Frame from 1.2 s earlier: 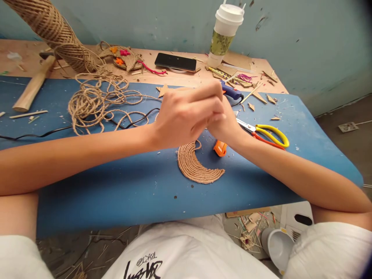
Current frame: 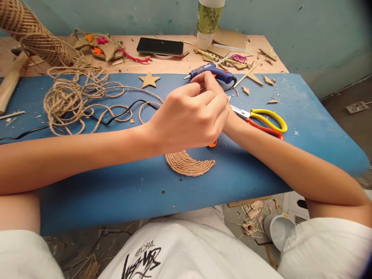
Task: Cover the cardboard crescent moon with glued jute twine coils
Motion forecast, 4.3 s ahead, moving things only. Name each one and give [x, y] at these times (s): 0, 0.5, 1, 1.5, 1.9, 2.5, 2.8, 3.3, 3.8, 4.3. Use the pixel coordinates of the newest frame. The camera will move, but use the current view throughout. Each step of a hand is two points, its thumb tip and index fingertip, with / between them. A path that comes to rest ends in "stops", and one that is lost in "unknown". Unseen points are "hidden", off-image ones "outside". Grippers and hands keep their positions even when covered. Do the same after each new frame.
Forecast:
twine-covered cardboard crescent moon: [185, 164] [185, 164] [185, 164] [185, 164] [185, 164] [185, 164] [185, 164] [185, 164] [179, 158] [160, 144]

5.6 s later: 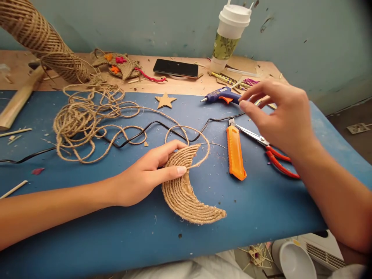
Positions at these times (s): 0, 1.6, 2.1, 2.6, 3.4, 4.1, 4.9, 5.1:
red and yellow scissors: [270, 149] hidden [294, 177] [260, 188] [265, 188] [252, 194] [253, 199] [249, 200]
left hand: [191, 168]/[190, 163] [188, 209]/[189, 161] [195, 177]/[189, 155] [190, 178]/[182, 180] [176, 137]/[177, 107] [183, 175]/[167, 183] [192, 187]/[196, 191] [193, 181]/[189, 189]

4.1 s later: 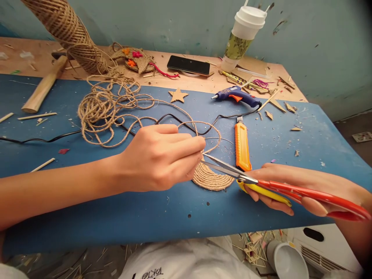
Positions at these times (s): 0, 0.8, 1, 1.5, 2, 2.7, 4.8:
twine-covered cardboard crescent moon: [206, 178] [206, 178] [206, 178] [206, 178] [206, 178] [206, 178] [178, 92]
red and yellow scissors: [257, 184] [257, 189] [254, 190] [252, 190] [259, 187] [254, 190] [263, 130]
left hand: [198, 160]/[184, 166] [209, 167]/[213, 170] [209, 163]/[207, 169] [201, 163]/[200, 171] [203, 156]/[201, 154] [204, 162]/[202, 170] [184, 86]/[181, 91]
right hand: [295, 216]/[249, 199] [319, 214]/[253, 211] [330, 218]/[250, 215] [322, 228]/[250, 213] [345, 216]/[253, 208] [312, 220]/[248, 211] [255, 143]/[263, 143]

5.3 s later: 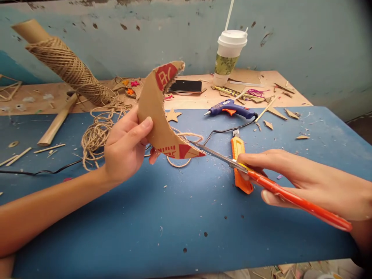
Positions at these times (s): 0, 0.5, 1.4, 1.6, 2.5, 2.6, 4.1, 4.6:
twine-covered cardboard crescent moon: [156, 115] [166, 125] [167, 132] [168, 134] [167, 139] [166, 140] [155, 129] [194, 202]
red and yellow scissors: [247, 164] [241, 176] [236, 179] [237, 181] [238, 182] [237, 180] [262, 163] [277, 152]
left hand: [159, 120]/[160, 121] [168, 136]/[166, 129] [163, 157]/[169, 151] [163, 159]/[169, 152] [160, 164]/[159, 163] [160, 163]/[159, 161] [154, 153]/[163, 146] [178, 191]/[195, 193]

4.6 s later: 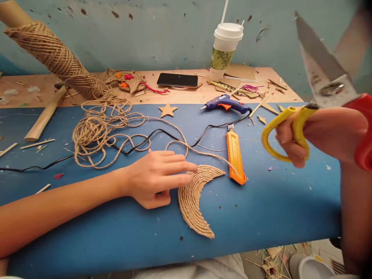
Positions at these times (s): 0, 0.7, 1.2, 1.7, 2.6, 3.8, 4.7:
twine-covered cardboard crescent moon: [191, 194] [184, 177] stops
red and yellow scissors: [272, 144] [285, 135] stops
blue hot glue gun: [226, 104] [226, 104] [229, 87] [260, 117] [218, 154] [228, 160] [244, 166]
left hand: [174, 183]/[191, 184] [173, 135]/[169, 138] [179, 202]/[182, 156] [192, 224]/[209, 161] [183, 193]/[194, 165] [228, 122]/[225, 124] [303, 123]/[270, 143]

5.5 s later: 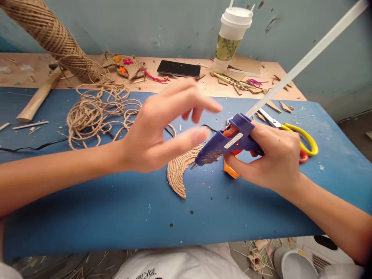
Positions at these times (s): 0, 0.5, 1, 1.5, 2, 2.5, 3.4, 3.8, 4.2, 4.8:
blue hot glue gun: [229, 142] [219, 145] [218, 146] [219, 146] [219, 145] [218, 145] [218, 143] [220, 142] [221, 141] [221, 139]
left hand: [212, 137]/[223, 125] [170, 174]/[181, 151] stops
right hand: [230, 149]/[233, 141] [223, 148]/[217, 142] [222, 149]/[214, 142] [221, 150]/[212, 140] [219, 148]/[213, 141] [218, 147]/[213, 141] [218, 149]/[217, 145] [224, 148]/[239, 154] [225, 146]/[244, 152] [224, 145]/[245, 151]

